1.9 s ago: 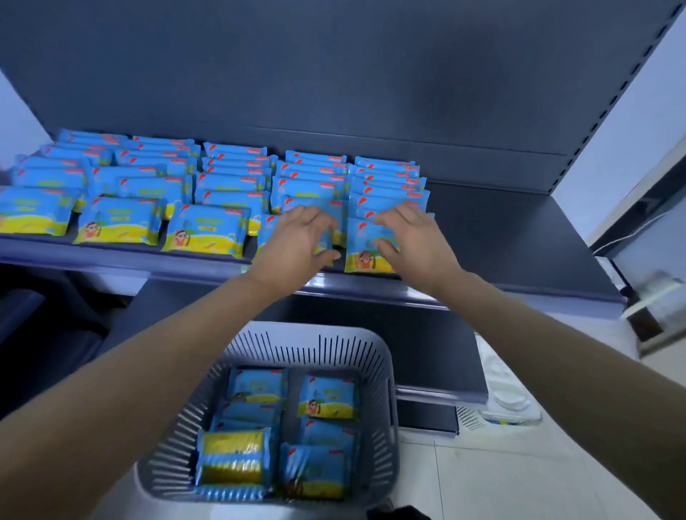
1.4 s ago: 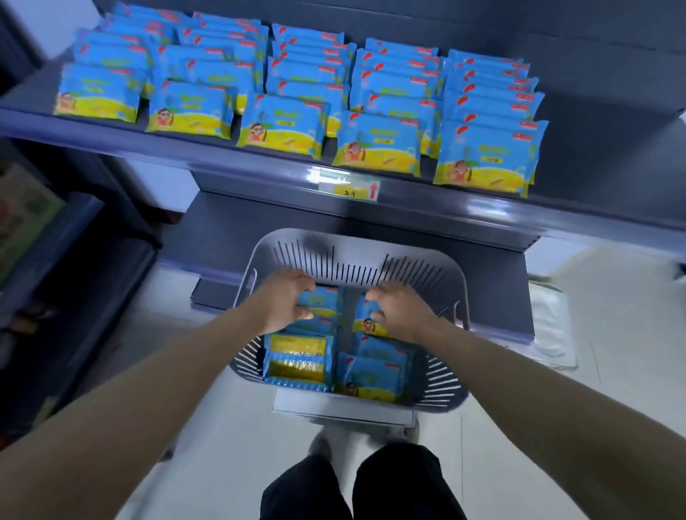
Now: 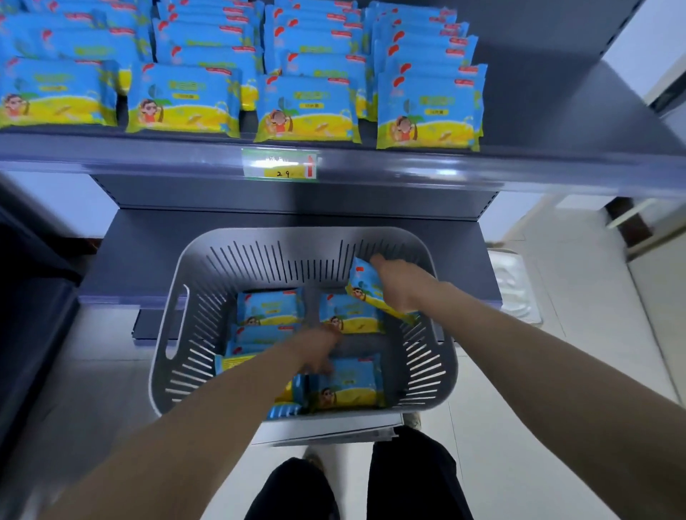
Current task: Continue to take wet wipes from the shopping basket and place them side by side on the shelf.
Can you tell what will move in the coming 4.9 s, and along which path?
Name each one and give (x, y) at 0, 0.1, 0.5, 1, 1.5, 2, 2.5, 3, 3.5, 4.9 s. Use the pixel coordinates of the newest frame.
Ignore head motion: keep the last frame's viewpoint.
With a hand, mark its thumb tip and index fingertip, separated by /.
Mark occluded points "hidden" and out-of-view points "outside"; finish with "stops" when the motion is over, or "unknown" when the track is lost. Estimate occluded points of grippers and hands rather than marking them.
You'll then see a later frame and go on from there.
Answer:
blue and yellow wet wipes pack: (372, 289) (372, 286) (371, 291) (412, 169) outside (513, 29) (508, 16) (505, 42) stops
blue and yellow wet wipes pack: (348, 384) (348, 384) (357, 381) (379, 267) (593, 38) (566, 42) (512, 54) stops
left hand: (332, 371)/(333, 344) (329, 380)/(328, 353) (334, 382)/(332, 369) (368, 260)/(363, 238) (567, 40)/(562, 14) (555, 35)/(551, 16) (510, 32)/(496, 12) (513, 7)/outside outside (244, 304)/(232, 270)
right hand: (392, 288)/(377, 263) (393, 288)/(378, 260) (394, 289)/(368, 257) (447, 146)/(415, 126) outside (539, 16)/(524, 4) outside outside outside (281, 330)/(287, 322)

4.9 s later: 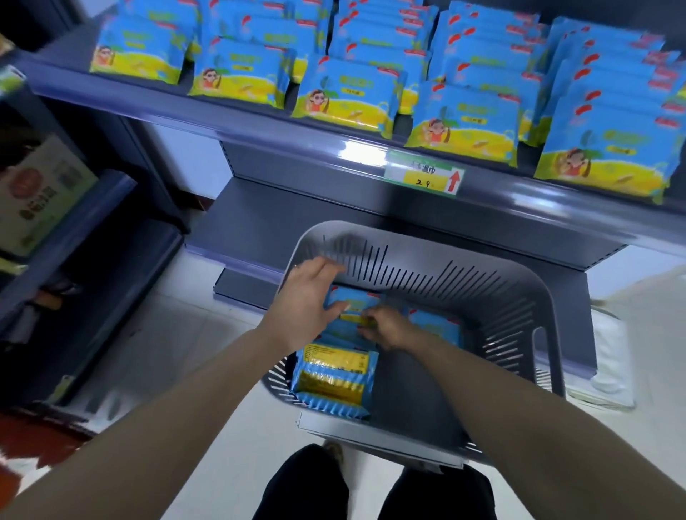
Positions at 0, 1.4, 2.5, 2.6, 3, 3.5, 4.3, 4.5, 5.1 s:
blue and yellow wet wipes pack: (348, 327) (499, 274) outside outside outside outside hidden hidden hidden
blue and yellow wet wipes pack: (434, 327) (429, 336) (577, 283) (678, 256) outside outside outside stops
left hand: (346, 300)/(343, 265) (408, 335)/(411, 304) (575, 278)/(573, 247) (669, 245)/(668, 210) outside outside outside outside (392, 269)/(380, 212)
right hand: (360, 331)/(365, 325) (505, 285)/(503, 264) outside outside outside outside outside outside (391, 278)/(388, 252)

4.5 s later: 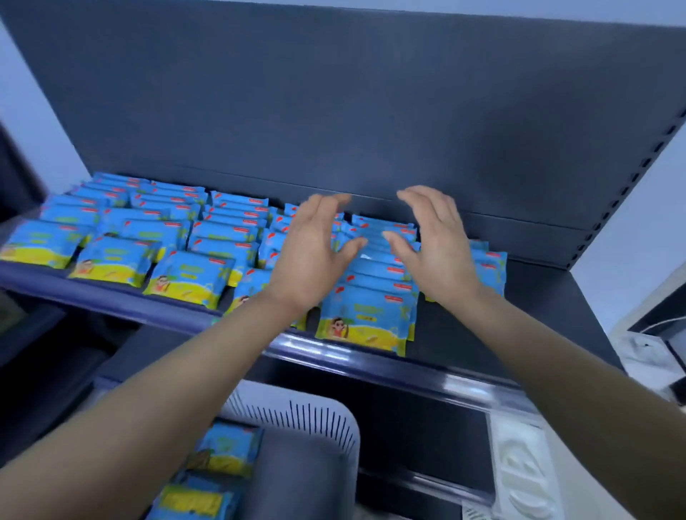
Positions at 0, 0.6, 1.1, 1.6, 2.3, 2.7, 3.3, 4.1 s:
blue and yellow wet wipes pack: (225, 448) (225, 448) (227, 450) (236, 429) (269, 441) (271, 437) (244, 400) (411, 273)
blue and yellow wet wipes pack: (191, 502) (191, 502) (191, 502) (191, 502) (191, 502) outside (155, 484) (295, 361)
left hand: (361, 241)/(346, 204) (151, 441)/(151, 389) (142, 466)/(146, 416) (165, 485)/(181, 432) outside/(213, 481) outside/(197, 517) (137, 485)/(141, 451) (299, 347)/(290, 331)
right hand: (389, 229)/(400, 196) (205, 432)/(213, 404) (217, 476)/(237, 434) (242, 437)/(243, 414) (278, 451)/(278, 428) (282, 448)/(280, 424) (258, 407)/(253, 388) (440, 284)/(435, 251)

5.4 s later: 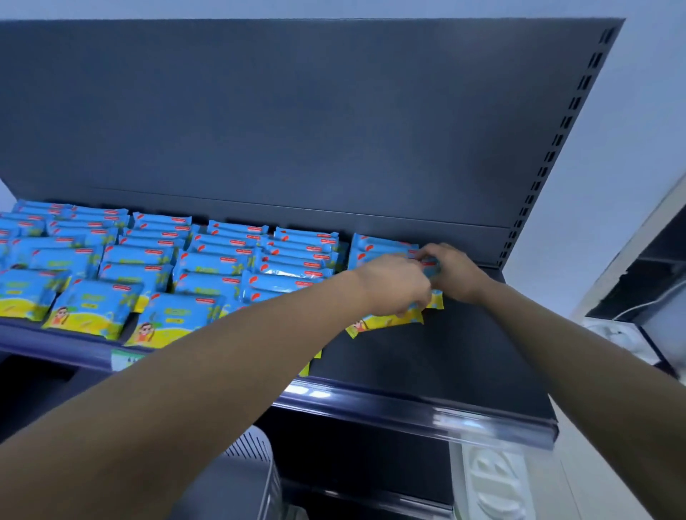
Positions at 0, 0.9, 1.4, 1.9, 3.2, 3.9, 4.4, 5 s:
blue and yellow wet wipes pack: (427, 281) (412, 278) (413, 279) (418, 284) stops
blue and yellow wet wipes pack: (384, 313) (378, 311) (388, 305) (394, 300) hidden (367, 316) stops
blue and yellow wet wipes pack: outside outside outside outside outside (173, 478) (163, 484) (125, 420)
blue and yellow wet wipes pack: hidden hidden hidden hidden hidden outside outside (92, 476)
left hand: (410, 304)/(424, 301) (388, 307)/(395, 274) (385, 312)/(391, 267) (385, 293)/(394, 260) outside/(58, 497) outside/(127, 512) outside (96, 456)/(103, 440)
right hand: (421, 282)/(415, 261) (425, 285)/(438, 263) (434, 283)/(441, 266) (450, 275)/(454, 251) outside (198, 483)/(208, 455) (194, 487)/(196, 469) (170, 418)/(180, 388)

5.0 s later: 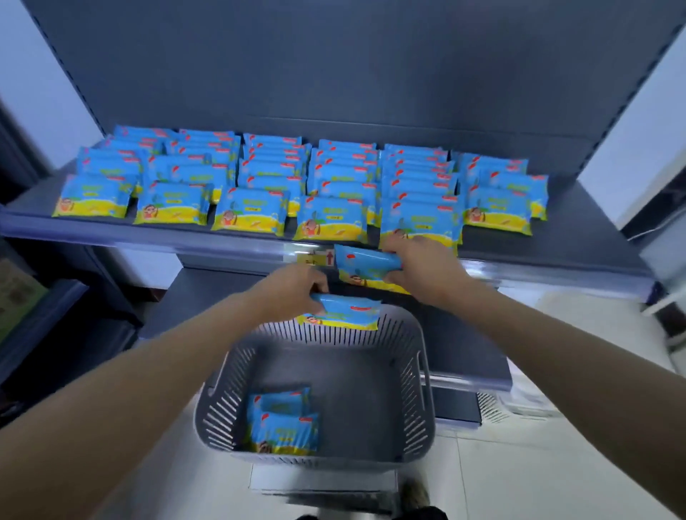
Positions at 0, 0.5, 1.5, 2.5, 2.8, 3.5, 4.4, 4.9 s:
blue and yellow wet wipes pack: (369, 268) (534, 204) (533, 175) (544, 167) hidden hidden hidden hidden
blue and yellow wet wipes pack: (343, 312) (495, 227) (511, 208) (502, 211) stops
blue and yellow wet wipes pack: (279, 404) (279, 404) (279, 404) (279, 404) (279, 404) (279, 404) (307, 338) (328, 300)
left hand: (323, 308)/(322, 298) (479, 224)/(474, 213) (506, 196)/(499, 178) (373, 217)/(347, 159) (297, 310)/(280, 256) (246, 383)/(247, 345) (262, 367)/(266, 334) (281, 390)/(288, 358)
right hand: (384, 274)/(385, 254) (553, 211)/(553, 189) (545, 174)/(542, 162) (372, 193)/(374, 148) (304, 304)/(295, 271) (290, 387)/(281, 367) (323, 325)/(314, 321) (350, 294)/(339, 287)

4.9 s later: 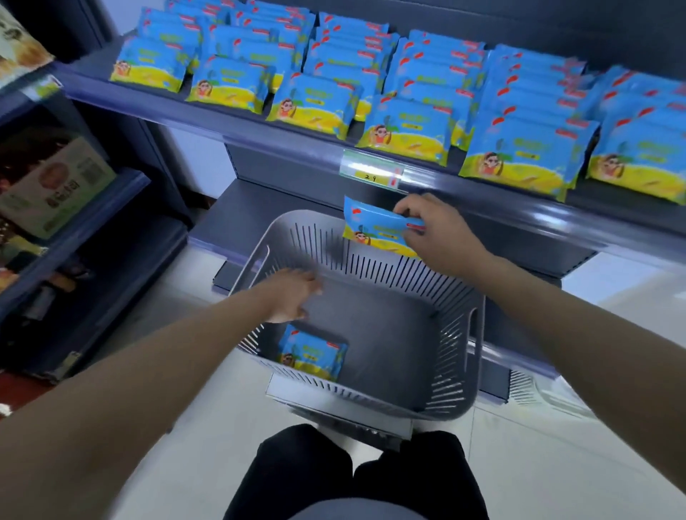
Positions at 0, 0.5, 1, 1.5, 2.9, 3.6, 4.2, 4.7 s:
blue and yellow wet wipes pack: (381, 228) (383, 249) (377, 243) (412, 130) (348, 36) (270, 9) (216, 52) (239, 30)
blue and yellow wet wipes pack: (312, 353) (312, 353) (320, 337) (365, 218) (195, 48) (116, 5) (105, 31) (115, 29)
left hand: (309, 316)/(322, 286) (291, 351)/(307, 326) (307, 336)/(314, 321) (347, 213)/(339, 198) (181, 48)/(184, 28) (111, 12)/outside (98, 30)/(96, 18) (111, 17)/(112, 6)
right hand: (407, 228)/(396, 217) (405, 254)/(397, 239) (399, 246)/(391, 233) (444, 136)/(433, 109) (380, 38)/(376, 16) (300, 8)/outside (228, 76)/(243, 45) (252, 50)/(263, 22)

